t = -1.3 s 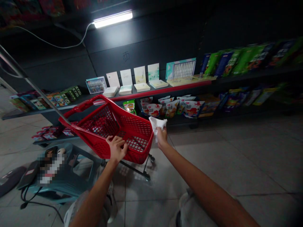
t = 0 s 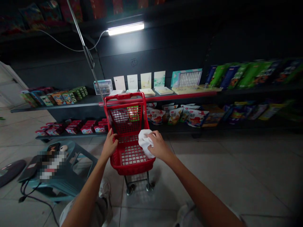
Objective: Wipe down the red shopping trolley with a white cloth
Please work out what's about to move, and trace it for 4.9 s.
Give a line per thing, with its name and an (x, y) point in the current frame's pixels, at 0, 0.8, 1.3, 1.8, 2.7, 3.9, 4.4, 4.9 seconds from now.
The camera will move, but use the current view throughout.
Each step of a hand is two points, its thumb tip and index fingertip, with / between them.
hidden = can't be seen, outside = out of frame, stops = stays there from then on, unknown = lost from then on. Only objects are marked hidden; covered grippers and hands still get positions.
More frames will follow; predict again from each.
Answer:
red shopping trolley: (130, 137) (130, 139) (134, 141) (133, 140) (132, 137) (133, 136) (135, 137) (137, 142)
white cloth: (145, 143) (144, 150) (127, 139) (116, 132) (123, 159) (121, 143) (127, 165) (126, 154)
left hand: (116, 140)/(119, 135) (114, 134)/(112, 128) (112, 137)/(112, 130) (113, 135)/(112, 131) (112, 135)/(112, 129) (115, 134)/(114, 130) (120, 135)/(114, 131) (118, 135)/(114, 125)
right hand: (151, 146)/(146, 138) (150, 151)/(145, 145) unknown

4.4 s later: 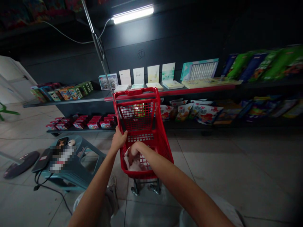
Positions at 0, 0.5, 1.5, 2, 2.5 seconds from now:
red shopping trolley: (142, 134) (144, 139) (144, 140) (148, 141) (146, 142)
white cloth: (133, 162) (132, 150) (149, 108) (126, 116) hidden
left hand: (126, 131)/(120, 127) (124, 132)/(120, 120) stops
right hand: (131, 167)/(131, 164) (132, 141)/(129, 139) (153, 113)/(155, 105) (127, 123)/(123, 116) unknown

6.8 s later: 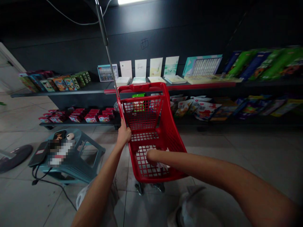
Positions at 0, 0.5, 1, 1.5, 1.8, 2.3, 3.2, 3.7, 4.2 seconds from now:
red shopping trolley: (149, 134) (148, 133) (149, 134) (149, 134) (150, 136) (148, 135) (145, 134) (144, 131) (152, 122)
white cloth: (161, 165) (136, 171) (142, 170) (169, 169) (163, 135) (165, 157) (162, 122) (162, 123) (169, 116)
left hand: (128, 129)/(122, 117) (127, 128)/(122, 116) (127, 128)/(123, 116) (128, 128)/(123, 116) (128, 130)/(123, 118) (126, 126)/(124, 117) (132, 128)/(133, 123) (164, 168)/(162, 162) (152, 148)/(147, 152)
right hand: (134, 162)/(134, 159) (144, 173)/(138, 178) (146, 173)/(145, 174) (172, 165)/(170, 165) (159, 130)/(159, 131) (162, 154)/(163, 153) (164, 114)/(165, 116) (168, 115)/(167, 118) (175, 113)/(177, 113)

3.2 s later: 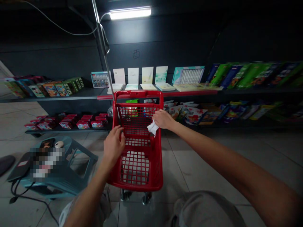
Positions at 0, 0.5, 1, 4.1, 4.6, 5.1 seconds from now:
red shopping trolley: (137, 140) (135, 138) (143, 129) (150, 128) stops
white cloth: (153, 128) (153, 129) (159, 122) hidden hidden hidden
left hand: (123, 134)/(125, 129) (154, 175)/(153, 168) (143, 155)/(138, 158) (125, 138)/(122, 145) (121, 136)/(118, 143) (122, 137)/(120, 143)
right hand: (155, 120)/(156, 122) (158, 121)/(157, 124) (165, 119)/(167, 120) unknown

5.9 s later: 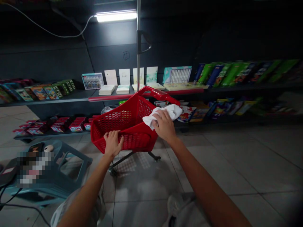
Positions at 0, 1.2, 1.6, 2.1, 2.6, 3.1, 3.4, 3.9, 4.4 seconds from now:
red shopping trolley: (132, 125) (123, 128) (121, 129) (123, 130) (122, 130) (120, 129) (122, 130) (124, 127) (125, 125)
white cloth: (162, 115) (148, 133) (143, 125) (142, 105) (150, 100) (156, 123) (157, 129) (166, 117) (133, 144)
left hand: (123, 137)/(122, 132) (124, 134)/(126, 135) (117, 134)/(118, 141) (117, 135)/(118, 141) (124, 141)/(120, 141) (123, 140)/(119, 140) (122, 139)/(119, 140) (128, 139)/(122, 134) (129, 138)/(125, 135)
right hand: (155, 120)/(153, 117) (147, 135)/(140, 133) (144, 124)/(135, 127) (142, 102)/(140, 103) (153, 95)/(151, 95) (167, 121)/(160, 119) (158, 132)/(161, 127) (169, 114)/(166, 110) (138, 149)/(134, 146)

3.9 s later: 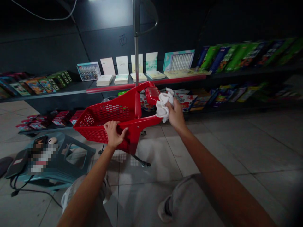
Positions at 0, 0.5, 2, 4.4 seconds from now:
white cloth: (164, 105) (132, 133) (133, 149) (132, 131)
left hand: (127, 128)/(120, 124) (128, 127)/(123, 124) (127, 129)/(127, 122) (110, 115)/(111, 121)
right hand: (167, 102)/(164, 97) (137, 137)/(133, 135) (140, 143)/(141, 143) (133, 121)/(133, 121)

